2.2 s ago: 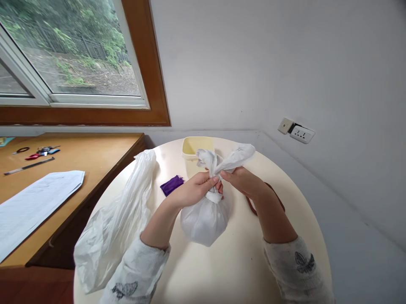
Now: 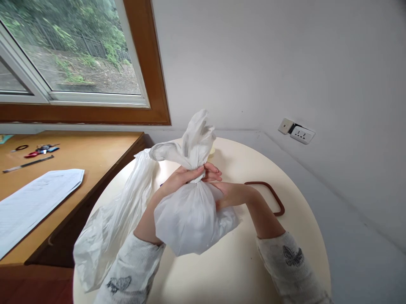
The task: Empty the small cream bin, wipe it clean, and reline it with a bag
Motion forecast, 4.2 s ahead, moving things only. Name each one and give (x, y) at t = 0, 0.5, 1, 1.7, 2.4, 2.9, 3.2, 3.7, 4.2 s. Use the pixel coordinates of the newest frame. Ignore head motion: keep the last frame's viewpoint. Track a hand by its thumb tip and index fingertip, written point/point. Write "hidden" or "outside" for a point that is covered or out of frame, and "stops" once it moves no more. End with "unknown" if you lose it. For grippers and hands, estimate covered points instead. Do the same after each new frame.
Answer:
knotted white trash bag: (192, 207) (214, 188) (272, 137) (241, 152) (240, 155) stops
purple cloth: (173, 187) (173, 187) (173, 187) (173, 187) (173, 187) (166, 188) (171, 196) (199, 171) hidden
left hand: (206, 167)/(215, 174) (202, 162)/(211, 162) (184, 149)/(187, 150) (167, 144)/(166, 146) (130, 143)/(131, 143) (97, 148)/(93, 149) (100, 146)/(96, 150) (103, 148)/(99, 150) (109, 149)/(105, 149)
right hand: (210, 214)/(194, 192) (235, 188)/(225, 177) (283, 147)/(279, 137) (244, 154)/(247, 149) (236, 160)/(231, 153) (170, 194)/(162, 182) (173, 201)/(171, 199) (197, 164)/(194, 160) (191, 160)/(190, 157)

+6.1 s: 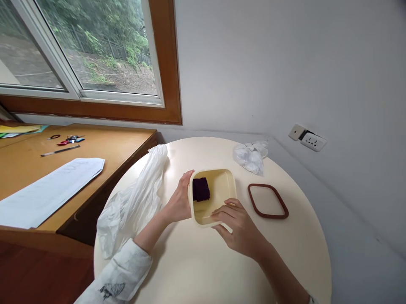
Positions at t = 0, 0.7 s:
right hand: (219, 224)/(214, 224) (199, 200)/(192, 192)

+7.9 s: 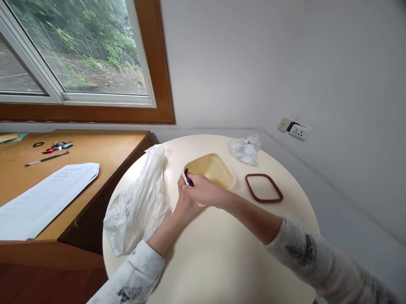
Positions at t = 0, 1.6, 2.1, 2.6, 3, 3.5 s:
purple cloth: (189, 178) (195, 192) (198, 192) (200, 192) (205, 189) (182, 171)

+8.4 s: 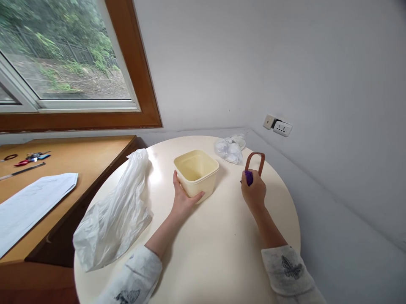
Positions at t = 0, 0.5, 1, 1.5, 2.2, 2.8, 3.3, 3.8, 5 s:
small cream bin: (197, 174) (229, 163) (239, 159) stops
purple cloth: (249, 178) (266, 175) (261, 174) (263, 182) (196, 217) (206, 205) (193, 183) (189, 206) (190, 208)
brown bin rim ring: (254, 167) (275, 163) (269, 161) (273, 159) (198, 192) (193, 200) (198, 208) (196, 211) (189, 220)
left hand: (203, 192)/(175, 170) (234, 180)/(210, 161) (242, 174)/(222, 157) (231, 177)/(224, 167) (178, 192)/(184, 194) (183, 193)/(185, 196) (185, 194)/(189, 197) (185, 196)/(184, 207) (183, 196)/(189, 197)
right hand: (245, 174)/(245, 174) (262, 169)/(262, 169) (258, 169)/(257, 168) (256, 175)/(260, 173) (196, 217)/(195, 215) (206, 193)/(200, 194) (198, 181)/(194, 170) (190, 195)/(182, 189) (191, 196)/(183, 191)

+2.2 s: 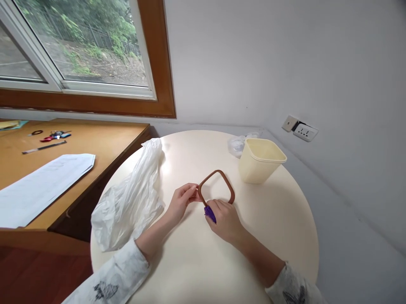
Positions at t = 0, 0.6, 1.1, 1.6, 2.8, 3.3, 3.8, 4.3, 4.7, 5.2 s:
purple cloth: (210, 214) (223, 204) (211, 179) (203, 201) (205, 204) (208, 201) (212, 206) (211, 205) (208, 202) (210, 200)
brown bin rim ring: (216, 189) (211, 197) (216, 206) (213, 209) (205, 216) (202, 207) (207, 220) (203, 210) (196, 193) (198, 201)
left hand: (195, 186)/(201, 189) (199, 188)/(200, 191) (201, 189)/(203, 192) (201, 191)/(199, 202) (199, 191)/(204, 192) (192, 187)/(195, 187) (200, 189)/(202, 198) (195, 185)/(189, 196) (182, 180)/(180, 191) (190, 180)/(186, 192)
right hand: (210, 213)/(209, 211) (223, 191)/(216, 191) (217, 177)/(212, 165) (205, 190)/(197, 183) (206, 191)/(199, 186) (210, 187)/(207, 181) (210, 192)/(206, 194) (209, 190)/(206, 195) (210, 186)/(206, 191) (212, 188)/(208, 186)

